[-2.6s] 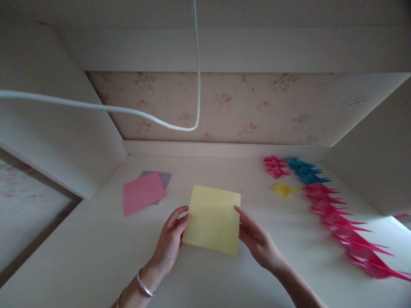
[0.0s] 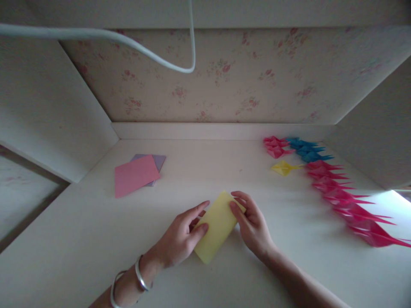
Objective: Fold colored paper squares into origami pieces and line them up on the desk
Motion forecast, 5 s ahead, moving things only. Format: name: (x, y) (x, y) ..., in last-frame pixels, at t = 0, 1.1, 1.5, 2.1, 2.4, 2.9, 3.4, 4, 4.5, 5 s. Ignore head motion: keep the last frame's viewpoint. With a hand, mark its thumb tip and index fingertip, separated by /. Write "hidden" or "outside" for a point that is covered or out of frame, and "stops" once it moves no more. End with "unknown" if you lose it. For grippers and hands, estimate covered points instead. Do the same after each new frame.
yellow paper square: (217, 226) (209, 231) (209, 227) (210, 224) (210, 223) (212, 225) (212, 224) stops
left hand: (209, 223)/(210, 203) (209, 223)/(211, 204) (205, 219)/(208, 203) stops

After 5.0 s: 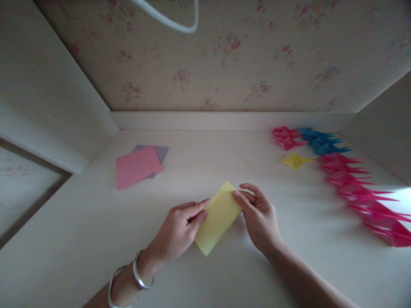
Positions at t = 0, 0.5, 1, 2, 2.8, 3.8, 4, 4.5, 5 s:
yellow paper square: (218, 217) (215, 213) (216, 212) (217, 211) (218, 210) (219, 210) (218, 208) (216, 207) (209, 199)
left hand: (206, 213)/(214, 198) (204, 209)/(210, 196) (203, 209)/(210, 198) (202, 209)/(209, 198) (202, 208)/(210, 197) (200, 208)/(206, 198) (199, 206)/(205, 196) (199, 206)/(203, 196) (196, 202)/(199, 200)
right hand: (236, 193)/(240, 187) (235, 190)/(225, 194) (236, 190)/(222, 197) (241, 191)/(224, 200) (222, 204)/(208, 219) (211, 227)/(214, 263) (206, 239)/(213, 273) (204, 251)/(217, 275) (214, 220)/(217, 237)

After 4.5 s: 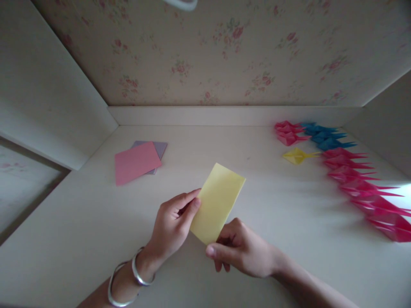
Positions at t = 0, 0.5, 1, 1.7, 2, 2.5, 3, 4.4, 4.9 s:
yellow paper square: (216, 203) (209, 195) (215, 215) (211, 207) (209, 216) (208, 222) (203, 218) (205, 217) (207, 219)
left hand: (199, 201)/(204, 192) (196, 197)/(200, 195) (203, 217)/(212, 205) (201, 214)/(206, 201) (203, 209)/(208, 199) (208, 212)/(214, 200) (202, 202)/(207, 203) (200, 203)/(203, 195) (199, 203)/(201, 202)
right hand: (204, 247)/(217, 270) (214, 216)/(217, 233) (226, 221)/(212, 207) (225, 221)/(223, 236) (222, 216)/(222, 228) (218, 217)/(217, 222) (215, 219)/(214, 230) (219, 209)/(219, 204) (222, 205)/(221, 204)

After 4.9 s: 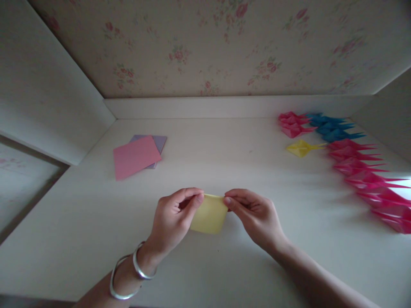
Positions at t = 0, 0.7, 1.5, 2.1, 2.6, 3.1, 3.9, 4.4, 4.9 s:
yellow paper square: (209, 213) (211, 212) (211, 215) (211, 214) (215, 208) (220, 219) (222, 228) (212, 207) (213, 206)
left hand: (201, 197)/(203, 196) (201, 192)/(202, 187) (200, 195)/(202, 196) (200, 194)/(201, 195) (208, 200)/(210, 187) (214, 208)/(215, 187) (216, 214)/(227, 198) (201, 199)/(206, 183) (201, 200)/(205, 182)
right hand: (224, 198)/(223, 197) (227, 198)/(221, 197) (226, 198)/(221, 194) (225, 198)/(221, 213) (228, 194)/(222, 205) (224, 199)/(222, 214) (221, 200)/(218, 214) (221, 197)/(216, 214) (217, 203)/(213, 219)

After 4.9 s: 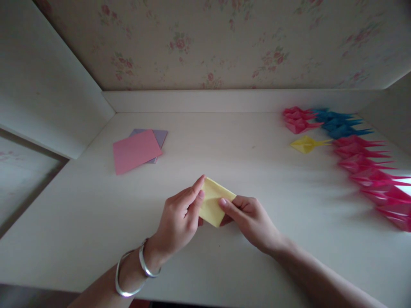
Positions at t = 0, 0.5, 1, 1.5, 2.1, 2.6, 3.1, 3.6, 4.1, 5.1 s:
yellow paper square: (215, 202) (215, 201) (215, 200) (215, 195) (207, 194) (230, 188) (241, 186) (216, 181) (209, 176) (220, 186)
left hand: (202, 195)/(207, 177) (201, 194)/(206, 177) (202, 192)/(204, 180) (227, 218)/(228, 190) (220, 212)/(221, 188) (229, 205)/(241, 187) (229, 198)/(241, 182) (219, 189)/(220, 180) (212, 178)/(213, 181) (221, 190)/(221, 194)
right hand: (219, 199)/(214, 215) (213, 213)/(208, 225) (213, 211)/(216, 221) (225, 207)/(216, 191) (216, 225)/(211, 191) (246, 197)/(236, 179) (251, 176)/(243, 183) (237, 185)/(232, 180) (242, 197)/(231, 181) (236, 205)/(228, 198)

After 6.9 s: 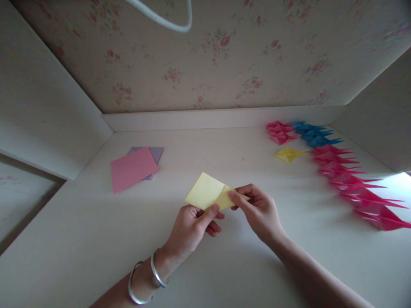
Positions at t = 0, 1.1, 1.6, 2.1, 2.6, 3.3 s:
left hand: (220, 205)/(223, 217) (222, 209)/(224, 217) (221, 208)/(223, 217) (221, 207)/(221, 208) (218, 203)/(218, 212) (217, 203)/(217, 208)
right hand: (231, 192)/(234, 197) (231, 192)/(235, 193) (235, 189)/(240, 188) (232, 193)/(237, 193) (218, 205)/(217, 218) (239, 185)/(229, 197)

